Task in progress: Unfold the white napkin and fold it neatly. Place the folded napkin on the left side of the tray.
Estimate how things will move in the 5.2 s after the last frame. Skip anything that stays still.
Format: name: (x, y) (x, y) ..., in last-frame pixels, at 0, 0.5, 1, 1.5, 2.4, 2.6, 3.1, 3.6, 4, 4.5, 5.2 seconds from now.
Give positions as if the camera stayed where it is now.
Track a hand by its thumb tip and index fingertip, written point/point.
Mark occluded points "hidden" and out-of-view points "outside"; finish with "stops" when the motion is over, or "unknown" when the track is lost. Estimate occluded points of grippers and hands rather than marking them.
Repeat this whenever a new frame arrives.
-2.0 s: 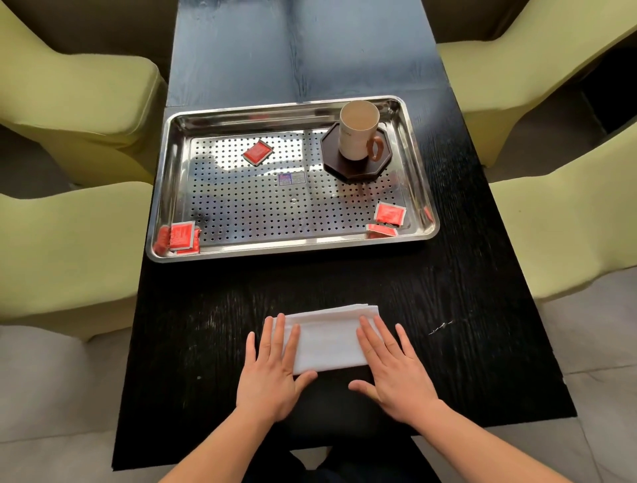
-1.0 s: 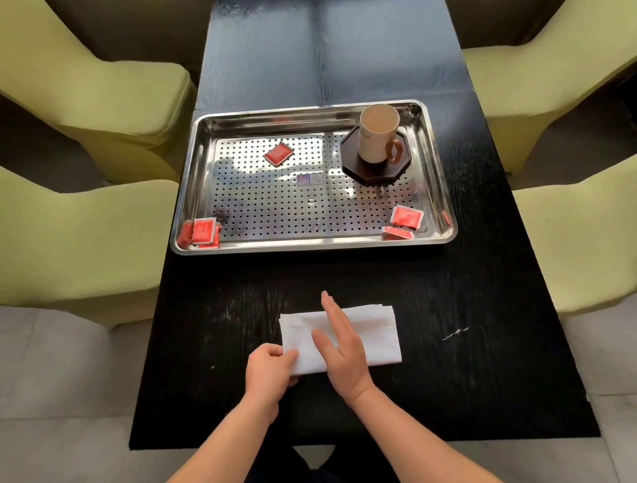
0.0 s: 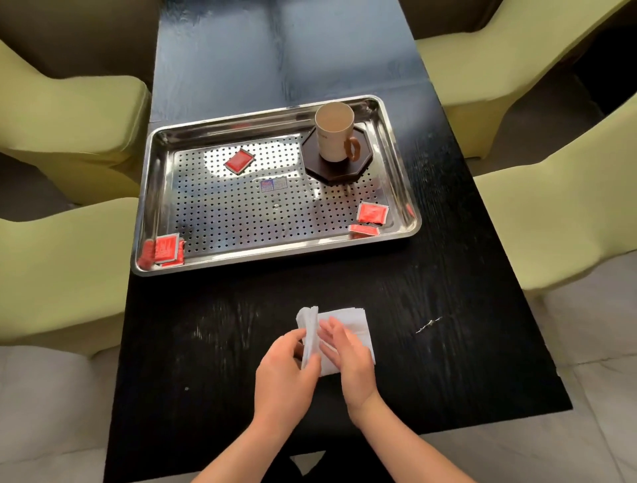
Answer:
white napkin: (330, 337) (339, 337) (343, 338) (342, 339) (268, 303) (256, 262) (230, 203) (224, 204) (217, 212) (165, 203) (168, 206)
left hand: (317, 350)/(315, 329) (347, 359)/(340, 343) (336, 366)/(330, 336) (327, 340)/(305, 319) (252, 311)/(249, 296) (210, 274)/(219, 276) (202, 258)/(203, 260) (211, 272)/(210, 273) (201, 298)/(201, 298) (188, 321)/(192, 321) (194, 323)/(196, 321)
right hand: (331, 326)/(320, 319) (359, 324)/(355, 321) (361, 353)/(373, 338) (364, 349)/(372, 340) (290, 312)/(294, 297) (276, 272)/(281, 259) (245, 210)/(250, 204) (241, 211)/(246, 206) (233, 218)/(239, 211) (180, 212)/(187, 206) (187, 209)/(194, 204)

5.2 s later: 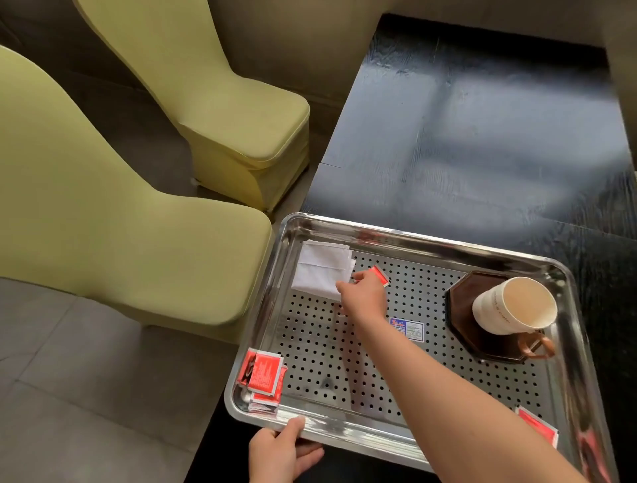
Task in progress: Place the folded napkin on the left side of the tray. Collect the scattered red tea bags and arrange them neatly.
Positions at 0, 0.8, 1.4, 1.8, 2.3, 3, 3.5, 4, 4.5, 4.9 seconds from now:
octagonal wooden coaster: (491, 319) (491, 319) (491, 319) (491, 319) (491, 319) (491, 319) (491, 319) (491, 319) (491, 319) (508, 320)
red tea bag: (377, 277) (372, 304) (367, 367) stops
red tea bag: (265, 372) (270, 369) (279, 370) (318, 379) (338, 392) (351, 392) (354, 397) (355, 395) (350, 391) (350, 391)
red tea bag: (538, 427) (538, 427) (538, 427) (536, 433) (481, 415) (380, 378) (383, 387) (389, 389) (395, 400) (395, 400)
red tea bag: (556, 438) (556, 438) (556, 438) (519, 460) (472, 440) (381, 410) (379, 415) stops
left hand: (303, 421)/(304, 418) (297, 395)/(301, 381) (301, 384)/(296, 360) (323, 389)/(323, 366) (338, 396)/(339, 367) (341, 377)/(345, 338) (343, 395)/(358, 352) (349, 394)/(354, 351) (426, 353)/(429, 322) (467, 321)/(461, 295)
right hand: (340, 282)/(348, 278) (359, 330)/(361, 298) (417, 393)/(413, 362) (520, 448)/(539, 413) (464, 439)/(473, 407) (382, 364)/(373, 328) (388, 383)/(375, 353) (395, 397)/(394, 375) (534, 341)/(555, 339) (534, 334)/(536, 355)

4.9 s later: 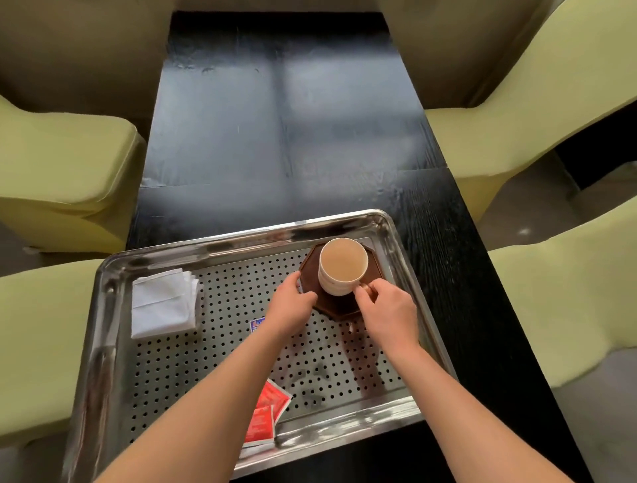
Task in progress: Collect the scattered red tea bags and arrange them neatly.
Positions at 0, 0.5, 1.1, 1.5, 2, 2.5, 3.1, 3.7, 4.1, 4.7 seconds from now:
white mug with brown handle: (342, 266) (355, 260) (359, 258) stops
octagonal wooden coaster: (338, 282) (342, 275) (346, 274) (349, 270) stops
left hand: (310, 297)/(305, 273) (320, 298)/(324, 269) (327, 300)/(312, 265) (327, 302)/(318, 266) (330, 301)/(325, 262) (327, 303)/(315, 262) (221, 357)/(211, 316) (148, 338)/(136, 306) (173, 341)/(173, 315) (177, 315)/(170, 281)
right hand: (360, 285)/(366, 303) (358, 281)/(366, 298) (388, 298)/(391, 288) (388, 301)/(392, 286) (385, 304)/(390, 287) (366, 304)/(375, 284) (342, 349)/(346, 333) (198, 306)/(210, 295) (183, 296)/(190, 297) (180, 291)/(171, 267)

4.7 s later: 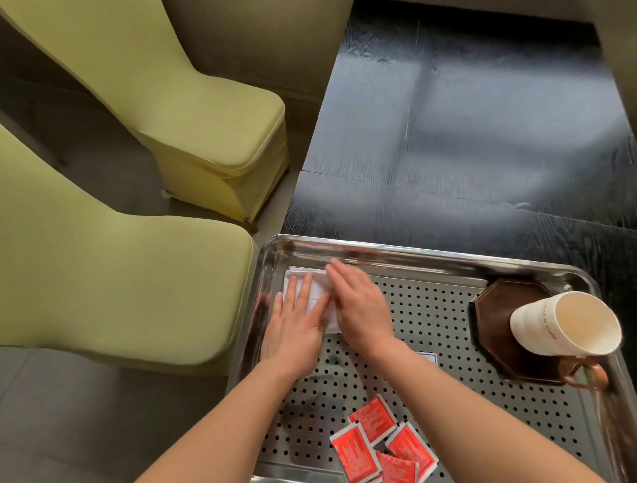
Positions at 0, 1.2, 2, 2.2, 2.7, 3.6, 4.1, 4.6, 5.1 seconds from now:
white napkin: (312, 295) (315, 297) (304, 284) stops
red tea bag: (355, 453) (355, 453) (355, 453) (355, 453) (355, 453) (364, 454) (364, 459) outside (371, 463)
red tea bag: hidden hidden hidden hidden hidden hidden hidden (368, 461) (365, 443)
red tea bag: (412, 450) (412, 450) (412, 450) (412, 450) (412, 450) (412, 450) (412, 450) (412, 450) (395, 447)
red tea bag: (397, 471) (397, 471) (397, 471) (397, 471) (397, 471) (396, 463) (432, 457) (424, 482) (427, 482)
left hand: (322, 315)/(328, 280) (297, 347)/(301, 326) (298, 335)/(312, 298) (301, 341)/(315, 297) (320, 409)/(324, 376) (362, 450)/(351, 427) (360, 452)/(355, 442) outside (374, 443)/(355, 424)
right hand: (335, 293)/(330, 265) (340, 308)/(343, 321) (325, 293)/(332, 294) (322, 296)/(333, 293) (410, 376)/(409, 360) (408, 471)/(418, 455) (453, 475)/(458, 475) outside (391, 447)/(404, 422)

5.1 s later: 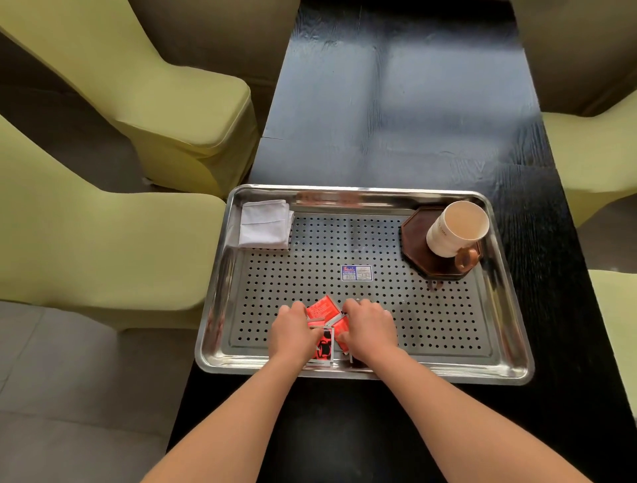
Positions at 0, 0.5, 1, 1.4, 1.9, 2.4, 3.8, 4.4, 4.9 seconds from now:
red tea bag: (322, 311) (322, 311) (322, 311) (315, 313) (321, 311) (316, 316) (319, 316) (328, 336) (330, 341)
red tea bag: (315, 325) (317, 333) (319, 341) (320, 348) (308, 345) (297, 340) (301, 339) stops
red tea bag: (341, 333) (349, 316) (358, 327) hidden hidden hidden hidden hidden (359, 329)
left hand: (322, 326)/(308, 315) (307, 315)/(306, 313) (323, 315)/(304, 321) (307, 331)/(308, 334) (306, 342)/(300, 324) (291, 335)/(289, 319) (295, 340)/(298, 316) (287, 340)/(296, 318) (294, 337)/(295, 316)
right hand: (336, 329)/(346, 312) (353, 314)/(352, 303) (372, 334)/(364, 332) (323, 315)/(317, 315) (333, 313)/(331, 307) (338, 310)/(340, 313) (333, 306)/(326, 297) (326, 357)/(328, 341) (368, 335)/(380, 318)

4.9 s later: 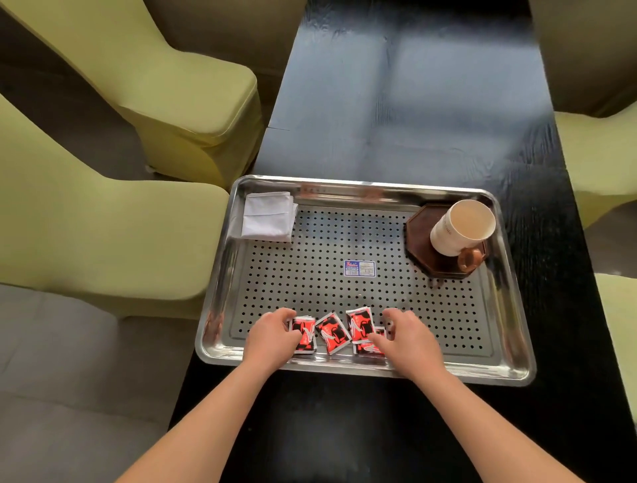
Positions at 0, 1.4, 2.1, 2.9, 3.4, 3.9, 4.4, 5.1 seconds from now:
red tea bag: (360, 325) (330, 325) (334, 338) stops
red tea bag: (372, 343) (384, 336) (379, 337) (372, 338) (376, 342) (321, 326) (308, 330) (309, 335)
left hand: (294, 331)/(296, 309) (304, 342)/(300, 309) (306, 342)/(299, 308) (306, 337)/(303, 306) (302, 336)/(303, 308) (311, 312)/(309, 305) (301, 319)/(303, 309) (297, 323)/(298, 307)
right hand: (369, 331)/(381, 315) (335, 328)/(329, 305) (334, 333)/(330, 315) (378, 328)/(387, 316) (377, 349)/(388, 334) (332, 338)/(337, 334) (360, 330)/(360, 327) (342, 333)/(349, 314)

